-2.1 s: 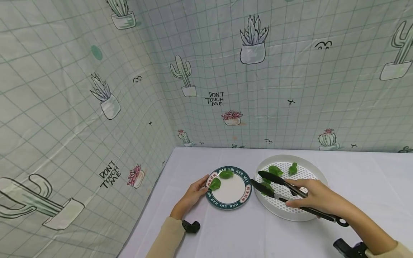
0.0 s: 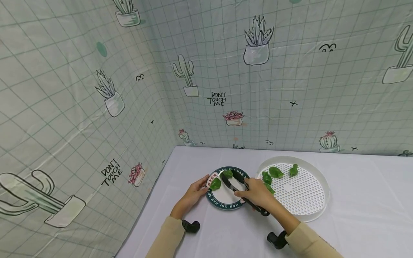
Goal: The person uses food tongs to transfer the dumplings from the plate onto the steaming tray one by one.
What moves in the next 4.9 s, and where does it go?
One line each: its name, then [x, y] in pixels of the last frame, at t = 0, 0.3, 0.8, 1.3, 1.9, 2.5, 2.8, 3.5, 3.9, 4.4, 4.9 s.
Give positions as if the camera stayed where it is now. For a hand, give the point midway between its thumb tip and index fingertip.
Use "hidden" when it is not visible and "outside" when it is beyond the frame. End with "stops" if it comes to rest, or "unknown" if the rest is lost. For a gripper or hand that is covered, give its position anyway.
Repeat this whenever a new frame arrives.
black and steel food tongs: [246, 192] [245, 193] [247, 195] [252, 198] [270, 205] [301, 218] [319, 219] [326, 211] [323, 208] [314, 206] [313, 206]
green dumpling: [227, 173] [227, 174] [228, 174] [228, 173] [239, 177] [259, 184] [274, 182] [285, 180] [285, 179] [280, 180] [281, 185]
right hand: [241, 185] [240, 186] [241, 187] [246, 188] [261, 195] [288, 203] [305, 203] [311, 199] [309, 196] [301, 195] [300, 196]

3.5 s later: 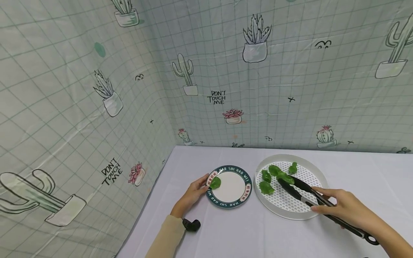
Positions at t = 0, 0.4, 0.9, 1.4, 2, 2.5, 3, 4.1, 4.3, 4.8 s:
black and steel food tongs: [326, 208] [323, 205] [314, 202] [313, 203] [315, 201] [290, 198] [258, 204] [242, 201] stops
right hand: [311, 196] [309, 193] [301, 193] [300, 193] [300, 190] [275, 188] [249, 195] [236, 194] stops

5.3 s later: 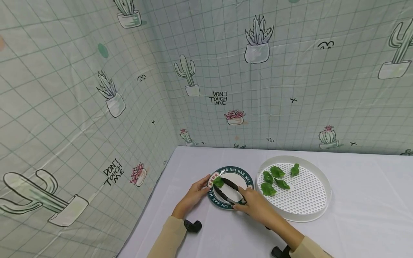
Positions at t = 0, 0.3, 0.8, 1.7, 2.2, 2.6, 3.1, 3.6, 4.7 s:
black and steel food tongs: [241, 204] [245, 205] [250, 205] [246, 204] [247, 204] [248, 204] [250, 204] [259, 206] [303, 213]
green dumpling: [219, 183] [222, 183] [223, 184] [224, 185] [225, 184] [226, 182] [228, 182] [233, 181] [266, 178]
right hand: [237, 195] [240, 197] [243, 197] [241, 196] [242, 196] [242, 194] [245, 194] [253, 194] [291, 198]

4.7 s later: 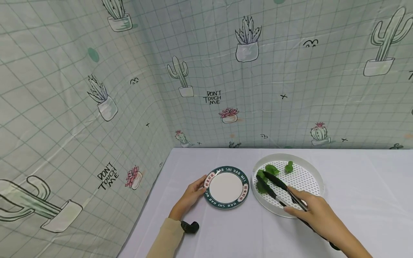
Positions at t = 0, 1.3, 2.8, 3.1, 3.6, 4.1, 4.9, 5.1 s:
black and steel food tongs: [297, 209] [326, 208] [307, 200] [285, 204] [258, 209] [246, 212] [242, 212] [242, 212]
green dumpling: [261, 176] [294, 178] [293, 181] stops
right hand: [285, 194] [314, 193] [296, 189] [279, 193] [254, 199] [241, 203] stops

